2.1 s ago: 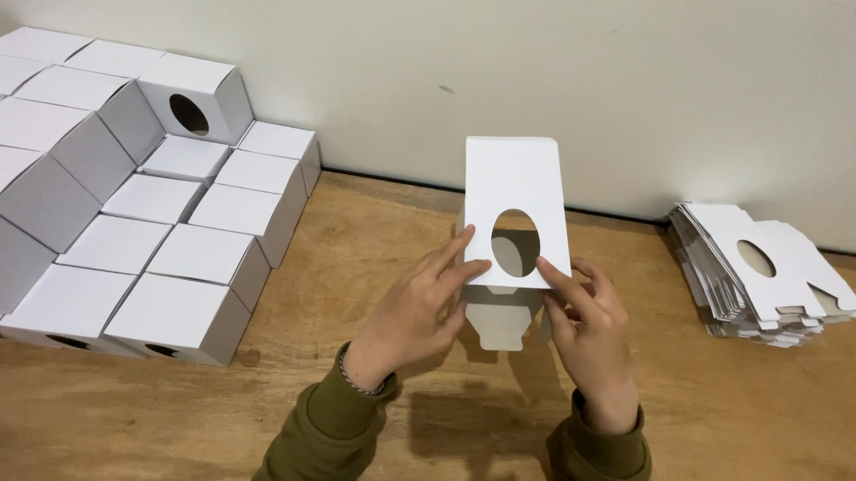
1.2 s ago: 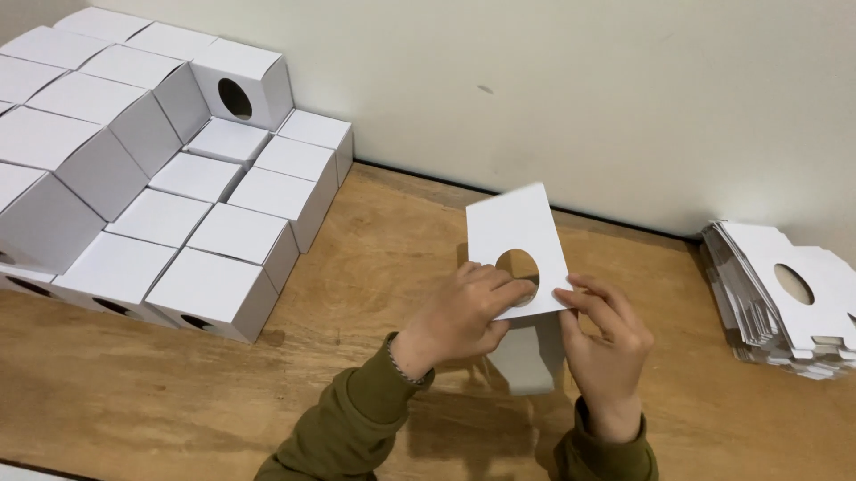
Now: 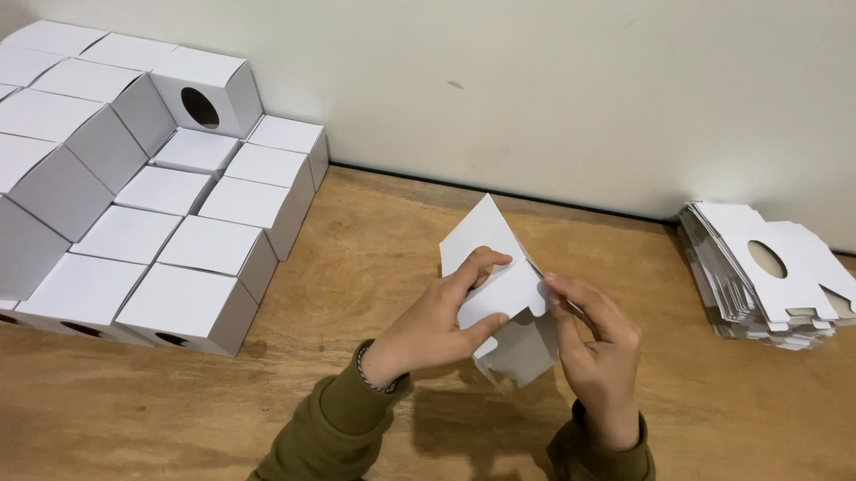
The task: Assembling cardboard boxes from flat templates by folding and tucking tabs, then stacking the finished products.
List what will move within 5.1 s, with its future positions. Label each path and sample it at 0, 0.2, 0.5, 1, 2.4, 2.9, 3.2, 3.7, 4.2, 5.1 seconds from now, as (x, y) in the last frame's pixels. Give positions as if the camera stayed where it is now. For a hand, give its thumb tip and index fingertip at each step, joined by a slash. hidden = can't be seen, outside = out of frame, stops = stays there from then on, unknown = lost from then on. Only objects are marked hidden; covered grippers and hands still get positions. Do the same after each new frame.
white cardboard box with oval window: (500, 287) (502, 290) (510, 301) (515, 320) (495, 273) (503, 284) (506, 288) (498, 269) (489, 274) (506, 262)
left hand: (502, 316)/(511, 264) (498, 304)/(498, 252) (491, 303)/(494, 253) (494, 311)/(482, 257) (481, 285)/(456, 252) (487, 285)/(472, 248) (488, 291)/(484, 260) (502, 297)/(466, 276) (471, 283)/(458, 312) (483, 293)/(466, 318)
right hand: (555, 300)/(550, 284) (552, 308)/(550, 285) (565, 298)/(578, 271) (574, 344)/(562, 281) (542, 320)/(543, 332) (543, 297)/(535, 324) (549, 298)/(553, 328) (571, 301)/(557, 296) (539, 306)/(535, 335) (539, 294)/(552, 320)

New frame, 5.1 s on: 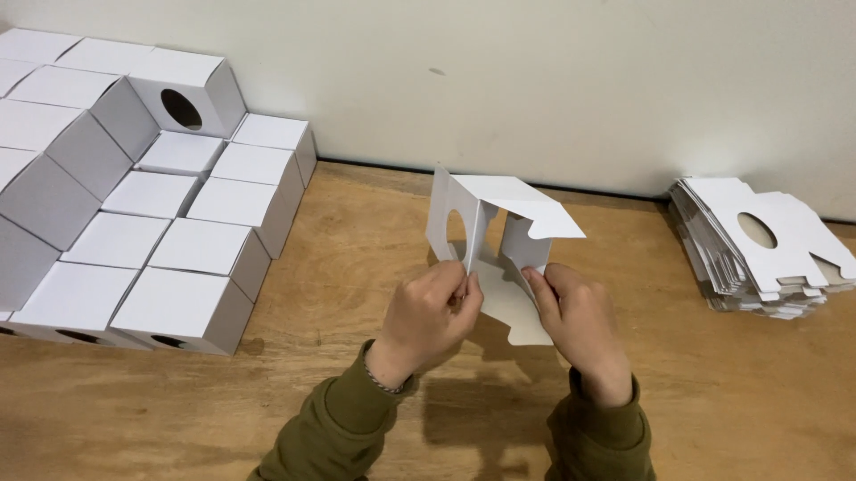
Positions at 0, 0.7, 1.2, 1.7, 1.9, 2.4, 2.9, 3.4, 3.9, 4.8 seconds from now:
white cardboard box with oval window: (495, 247) (489, 258) (485, 271) (471, 276) (472, 276) (490, 262) (482, 261) (470, 266) stops
left hand: (472, 279)/(457, 304) (463, 262)/(436, 226) (457, 262)/(446, 235) (447, 257)/(433, 232) (448, 258)/(424, 229) (473, 271)/(432, 228) (479, 277)/(437, 225) (480, 285)/(442, 231) stops
right hand: (530, 277)/(544, 303) (472, 304)/(528, 241) (483, 308)/(553, 240) (499, 311)/(511, 257) (535, 306)/(577, 264) (558, 294)/(569, 284) (542, 286)/(523, 288) (522, 306)/(514, 288) (503, 290)/(500, 280) (501, 288)/(502, 280)

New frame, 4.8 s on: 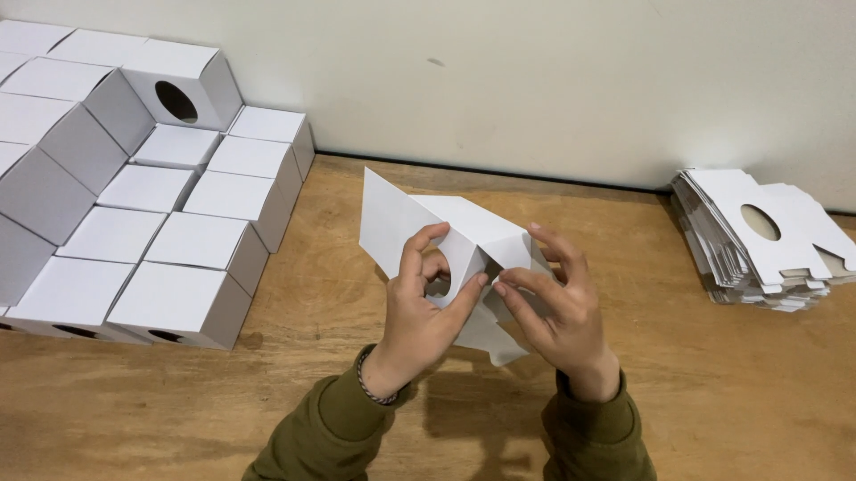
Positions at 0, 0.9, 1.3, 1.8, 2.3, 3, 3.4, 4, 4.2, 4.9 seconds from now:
white cardboard box with oval window: (468, 261) (468, 258) (470, 259) (479, 272) (477, 277) (479, 266) (484, 263) stops
left hand: (480, 280)/(445, 225) (486, 284)/(451, 228) (490, 288)/(456, 231) (495, 302)/(465, 238) (484, 294)/(455, 239) (482, 304)/(474, 240) (478, 303)/(469, 240) (468, 295)/(452, 233) (479, 300)/(469, 242) (485, 298)/(477, 240)
right hand: (499, 282)/(501, 274) (504, 284)/(518, 243) (505, 286)/(519, 244) (505, 293)/(535, 251) (509, 317)/(521, 263) (516, 291)/(535, 260) (526, 284)/(541, 261) (537, 281)/(560, 251) (529, 280)/(548, 251) (528, 277)/(548, 257)

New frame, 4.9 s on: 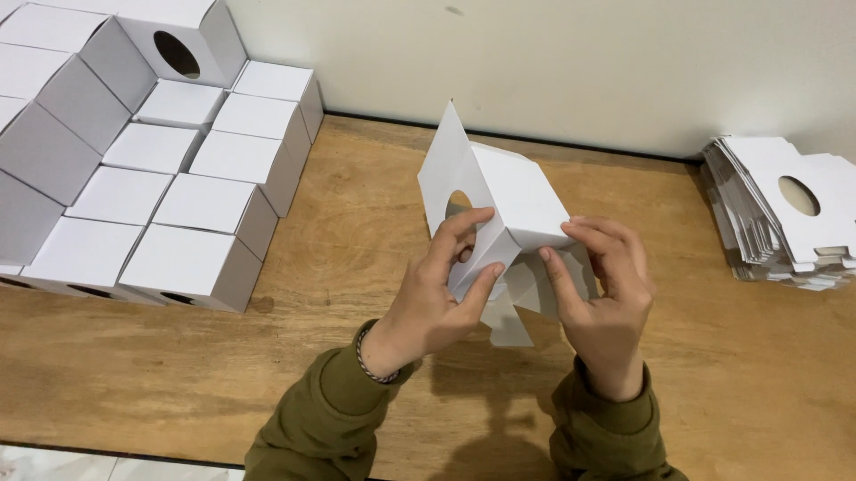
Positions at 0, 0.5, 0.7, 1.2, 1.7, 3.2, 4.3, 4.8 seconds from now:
white cardboard box with oval window: (499, 226) (497, 225) (493, 227) (503, 238) (501, 244) (491, 247) (498, 249) (486, 242)
left hand: (500, 268)/(494, 206) (496, 265)/(496, 203) (495, 265)/(494, 206) (493, 272)/(502, 218) (501, 285)/(522, 237) (489, 280)/(513, 233) (493, 286)/(512, 236) (476, 268)/(485, 218)
right hand: (546, 248)/(569, 227) (543, 246)/(566, 225) (539, 248)/(559, 226) (548, 260)/(560, 262) (545, 263)/(553, 261) (539, 263)/(547, 256) (551, 274)/(569, 276) (553, 274)/(569, 273)

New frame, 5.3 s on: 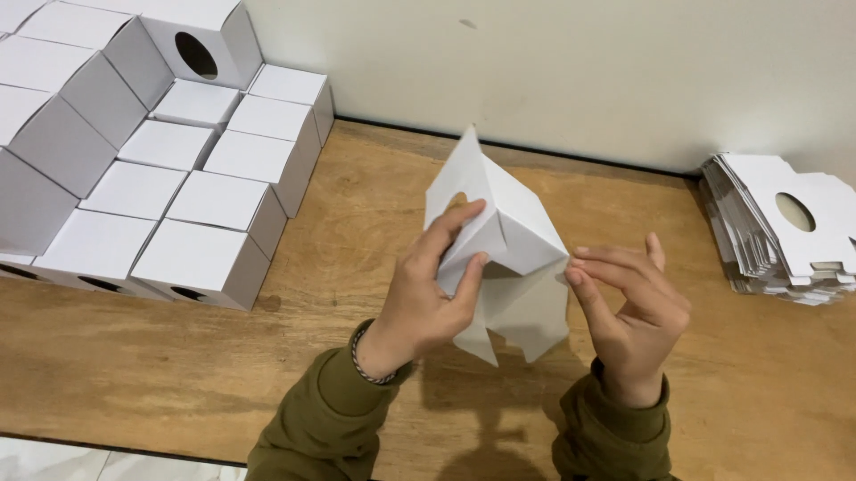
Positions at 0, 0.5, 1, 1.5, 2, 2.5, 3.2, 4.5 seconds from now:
white cardboard box with oval window: (498, 240) (477, 211) (509, 249) (498, 232) (495, 235) (499, 236) (498, 220) (515, 224)
left hand: (477, 256)/(484, 199) (460, 236)/(437, 173) (481, 261)/(452, 187) (493, 267)/(467, 197) (506, 286)/(495, 222) (481, 273)/(465, 194) (476, 256)/(429, 167) (510, 288)/(506, 207)
right hand: (568, 267)/(576, 270) (535, 293)/(584, 225) (596, 257)/(620, 227) (520, 277)/(528, 249) (537, 268)/(537, 299) (548, 265)/(550, 242) (584, 282)/(575, 241) (560, 258)/(556, 258)

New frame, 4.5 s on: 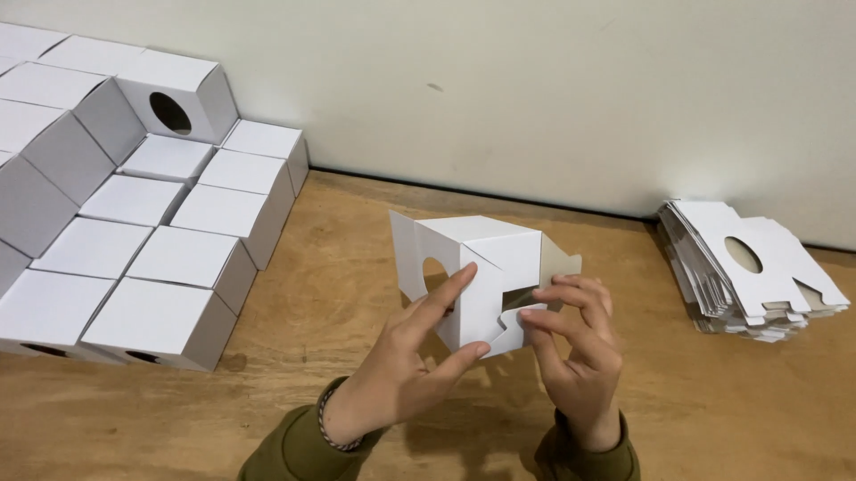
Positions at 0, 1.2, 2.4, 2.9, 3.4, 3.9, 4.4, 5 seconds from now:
white cardboard box with oval window: (484, 283) (471, 273) (470, 272) (466, 274) (474, 273) (471, 269) stops
left hand: (481, 348)/(475, 268) (455, 309)/(453, 255) (455, 305)/(448, 252) (457, 308)/(447, 251) (460, 308)/(447, 251) (452, 303)/(434, 241) (452, 302)/(434, 243) (463, 323)/(432, 237)
right hand: (530, 315)/(526, 316) (467, 344)/(483, 306) (470, 342)/(484, 302) (469, 346)/(482, 303) (478, 346)/(508, 295) (484, 336)/(509, 305) (482, 331)/(499, 300) (491, 321)/(498, 293)

